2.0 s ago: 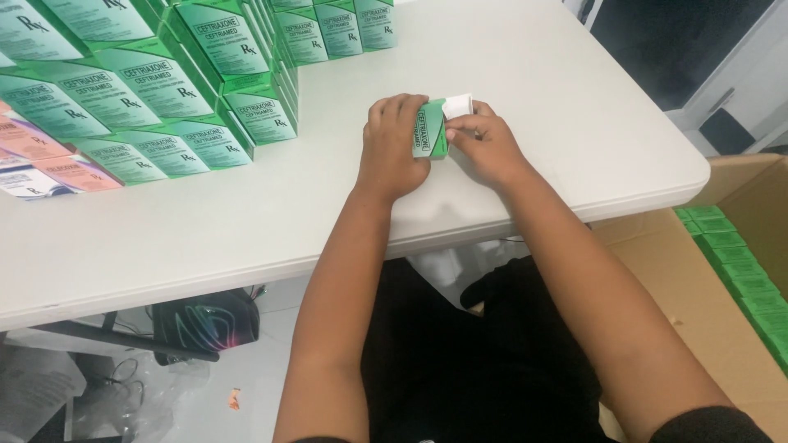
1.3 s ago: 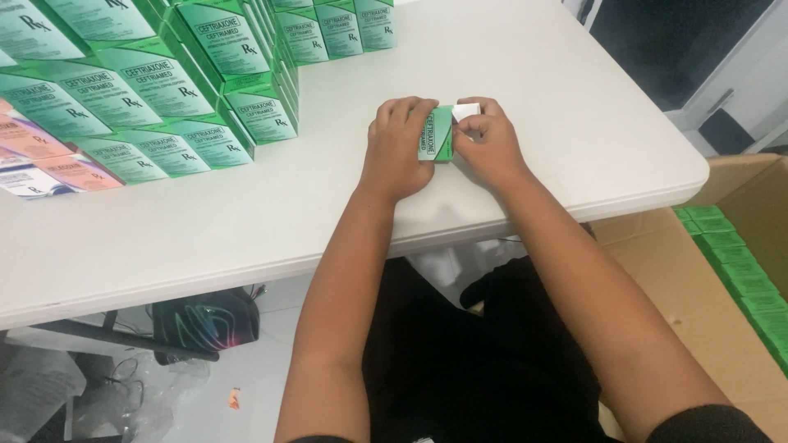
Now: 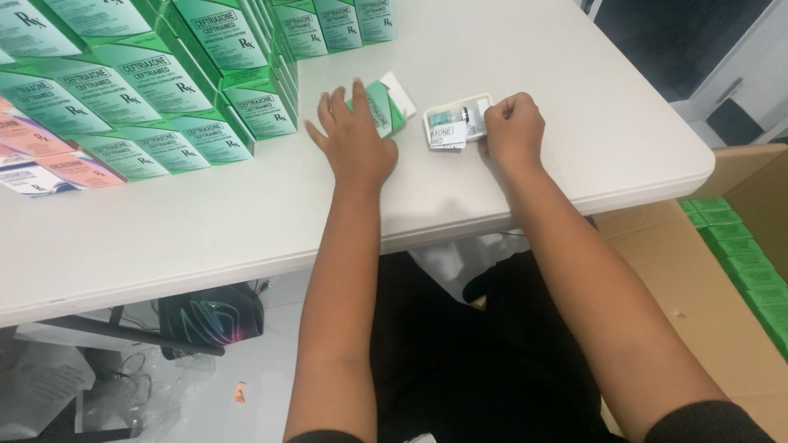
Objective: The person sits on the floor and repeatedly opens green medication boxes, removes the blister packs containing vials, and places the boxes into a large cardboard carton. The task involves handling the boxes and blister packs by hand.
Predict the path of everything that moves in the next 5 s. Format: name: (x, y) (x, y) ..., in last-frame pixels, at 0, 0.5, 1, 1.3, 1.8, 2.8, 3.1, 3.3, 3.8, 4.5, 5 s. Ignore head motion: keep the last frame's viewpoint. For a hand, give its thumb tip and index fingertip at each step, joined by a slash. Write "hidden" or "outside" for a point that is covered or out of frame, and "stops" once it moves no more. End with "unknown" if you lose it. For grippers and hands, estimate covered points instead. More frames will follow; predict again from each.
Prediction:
green Ceftriaxone box: (373, 113) (350, 130) stops
white plastic blister tray: (459, 121) (451, 132) (454, 137) (452, 142) (453, 141) (460, 150) (465, 154) (461, 151) (442, 140) stops
folded paper leaflet: (447, 135) (435, 149) hidden hidden hidden hidden hidden hidden hidden hidden hidden
dark-capped glass vial: (447, 117) (448, 128) (448, 136) (445, 148) (445, 149) (469, 137) (464, 135) (452, 144) (436, 149) (429, 153) (428, 154)
clear glass ampoule: hidden (455, 141) (460, 144) (460, 149) (462, 157) (468, 163) (474, 164) (471, 161) (464, 151) (454, 138) (453, 138)
left hand: (376, 145)/(355, 84) (439, 165)/(446, 138) (443, 170)/(447, 114) (459, 178)/(445, 116) (458, 179)/(440, 106) (463, 186)/(452, 111) (468, 188)/(457, 108) (465, 189)/(445, 96) (451, 176)/(433, 102) (444, 180)/(422, 137) (444, 182)/(422, 140)
right hand: (492, 111)/(495, 115) (482, 109)/(481, 111) (467, 108)/(466, 102) (449, 132)/(448, 129) (448, 139)/(460, 130) (462, 111)/(468, 104) (454, 108)/(463, 107) (447, 122)/(453, 118) (438, 125)/(444, 127) (459, 108)/(472, 81) (466, 108)/(470, 74)

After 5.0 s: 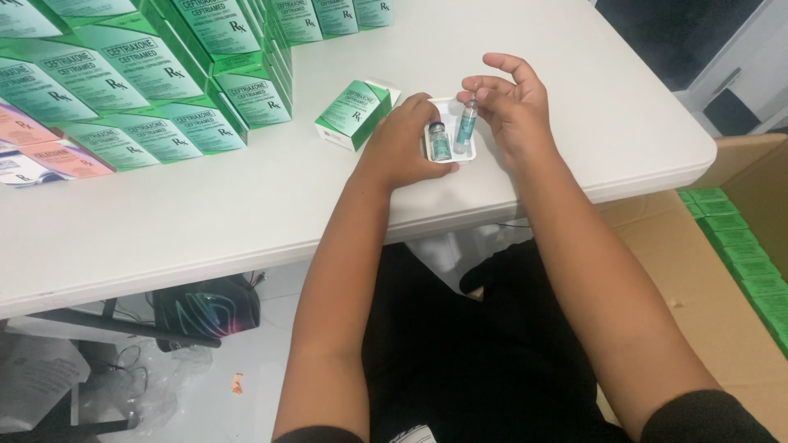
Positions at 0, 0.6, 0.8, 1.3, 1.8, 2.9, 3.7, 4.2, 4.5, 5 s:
green Ceftriaxone box: (352, 114) (352, 114) (352, 114) (352, 114) (352, 114) (367, 104) (411, 117) (414, 123) (418, 121) (423, 116)
white plastic blister tray: (451, 129) (451, 132) (451, 131) (450, 118) (486, 94) (464, 110) (485, 87) (481, 99) (477, 95) (450, 94)
folded paper leaflet: hidden hidden hidden hidden (422, 132) (454, 125) (471, 98) (469, 107) (465, 102) hidden
dark-capped glass vial: (440, 141) (440, 143) (441, 144) (440, 131) (472, 99) (453, 111) (472, 83) hidden hidden hidden
clear glass ampoule: (465, 126) (464, 134) (459, 136) (459, 127) (487, 106) hidden hidden hidden hidden hidden
left hand: (454, 171)/(433, 127) (454, 172)/(435, 129) (455, 174)/(435, 130) (459, 159)/(436, 111) (426, 140)/(416, 127) (386, 115)/(366, 77) (423, 143)/(430, 74) (421, 146)/(437, 81) (424, 148)/(439, 84) (424, 142)/(436, 76)
right hand: (481, 94)/(486, 59) (474, 110)/(453, 97) (462, 113)/(438, 94) (457, 116)/(455, 91) (488, 98)/(517, 74) (463, 111)/(471, 88) (485, 84)/(502, 62) (479, 92)/(488, 70) (474, 87)/(490, 65) (452, 102)/(450, 78)

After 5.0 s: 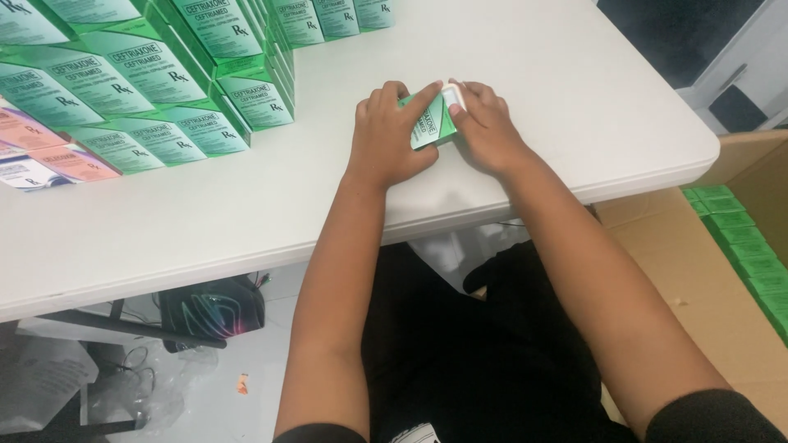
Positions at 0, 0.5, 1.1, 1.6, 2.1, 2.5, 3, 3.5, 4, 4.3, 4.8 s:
green Ceftriaxone box: (425, 121) (427, 116) (430, 121) (430, 121) (431, 125) (425, 121) (464, 145) outside (770, 232) (736, 226) hidden
left hand: (427, 148)/(438, 83) (438, 140)/(419, 77) (432, 131)/(425, 82) (430, 130)/(428, 82) (443, 134)/(438, 88) (438, 132)/(426, 79) (491, 153)/(459, 93) (780, 199)/outside (727, 240)/(736, 228) (700, 260)/(689, 248) (774, 205)/(772, 108)
right hand: (454, 108)/(452, 85) (457, 102)/(439, 98) (455, 109)/(441, 83) (459, 112)/(439, 83) (449, 121)/(440, 96) (437, 126)/(421, 89) (487, 126)/(474, 105) outside (762, 247)/(750, 217) (738, 235)/(728, 222) outside/(783, 103)

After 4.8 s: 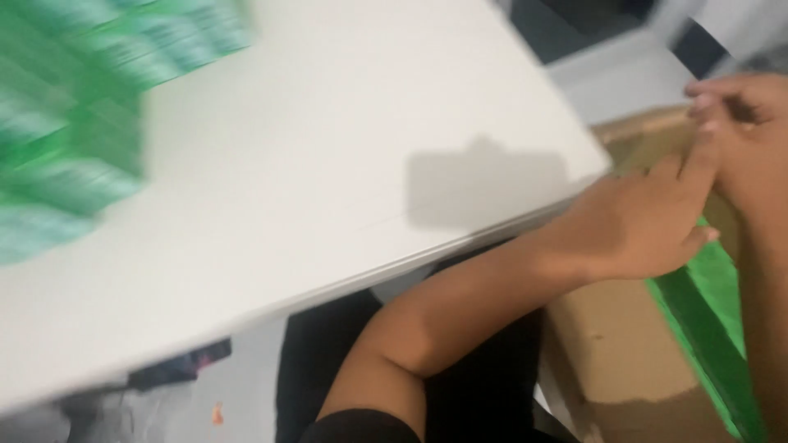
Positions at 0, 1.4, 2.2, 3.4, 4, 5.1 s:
green Ceftriaxone box: hidden (118, 191) (210, 192) (203, 190) (191, 194) (202, 211)
left hand: (688, 232)/(676, 123) (180, 195)/(95, 163) (238, 196)/(227, 149) (241, 192)/(199, 160) (212, 176)/(210, 137) (277, 205)/(238, 160)
right hand: (697, 111)/(692, 109) (172, 176)/(171, 144) (291, 160)/(272, 141) (263, 187)/(262, 178) (251, 183)/(256, 179) (268, 177)/(269, 175)

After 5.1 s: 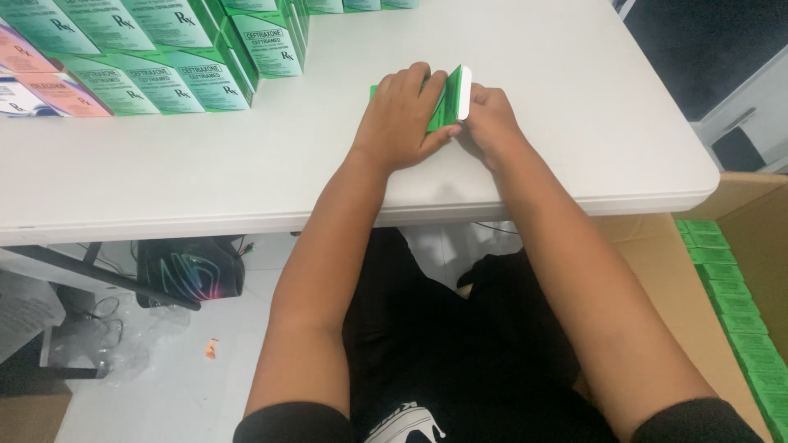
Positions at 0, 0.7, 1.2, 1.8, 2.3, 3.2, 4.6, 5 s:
green Ceftriaxone box: (425, 103) (394, 81) (353, 106) stops
white plastic blister tray: hidden (456, 91) (451, 109) (456, 122) (452, 127) (448, 118) stops
folded paper leaflet: hidden (446, 90) (450, 122) (431, 128) (415, 133) stops
dark-capped glass vial: hidden hidden hidden (450, 124) (445, 129) (456, 111) (436, 131) (435, 132)
left hand: (462, 127)/(441, 73) (423, 93)/(395, 57) (454, 140)/(461, 103) (428, 139)/(441, 99) (456, 157)/(440, 89) (447, 162)/(432, 77) (445, 162)/(428, 85) (442, 163)/(425, 87)
right hand: (448, 102)/(442, 102) (497, 76)/(478, 87) (479, 78)/(479, 99) (470, 84)/(479, 74) (450, 102)/(449, 101) (468, 99)/(457, 75) (444, 105)/(453, 107) (471, 89)/(482, 58)

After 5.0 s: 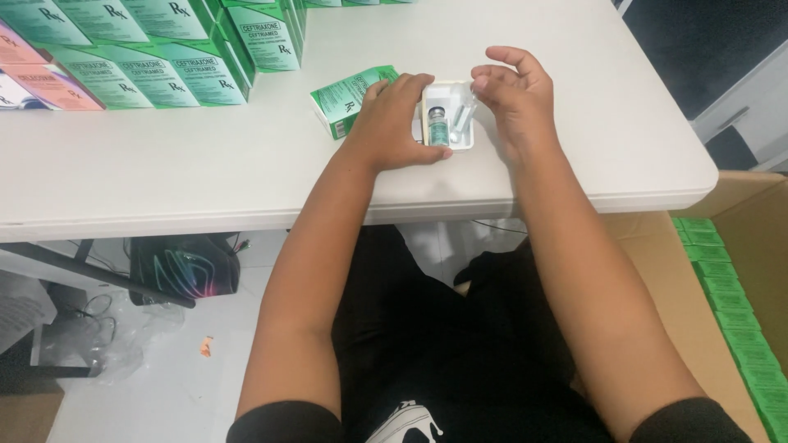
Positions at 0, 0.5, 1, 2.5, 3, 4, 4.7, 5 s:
green Ceftriaxone box: (351, 101) (351, 101) (351, 101) (351, 101) (351, 101) (351, 101) (373, 89) (403, 73)
white plastic blister tray: (448, 116) (446, 117) (447, 117) (462, 96) (459, 97) (467, 101) (465, 96) (472, 85)
folded paper leaflet: (416, 127) (416, 127) (416, 127) (425, 94) (448, 103) (456, 101) (454, 104) (462, 91)
dark-capped glass vial: (438, 127) (437, 128) (438, 128) (452, 89) hidden hidden (456, 86) (465, 74)
left hand: (445, 159)/(430, 80) (444, 159)/(428, 81) (443, 160)/(428, 81) (443, 104)/(432, 72) (436, 126)/(464, 106) (454, 120)/(465, 99) (402, 98)/(366, 43) (409, 69)/(390, 46)
right hand: (476, 83)/(488, 52) (487, 82)/(486, 50) (476, 80)/(484, 59) (480, 82)/(488, 86) (481, 85)/(472, 83) (484, 83)/(476, 87) (460, 109)/(475, 85) (468, 103)/(469, 90)

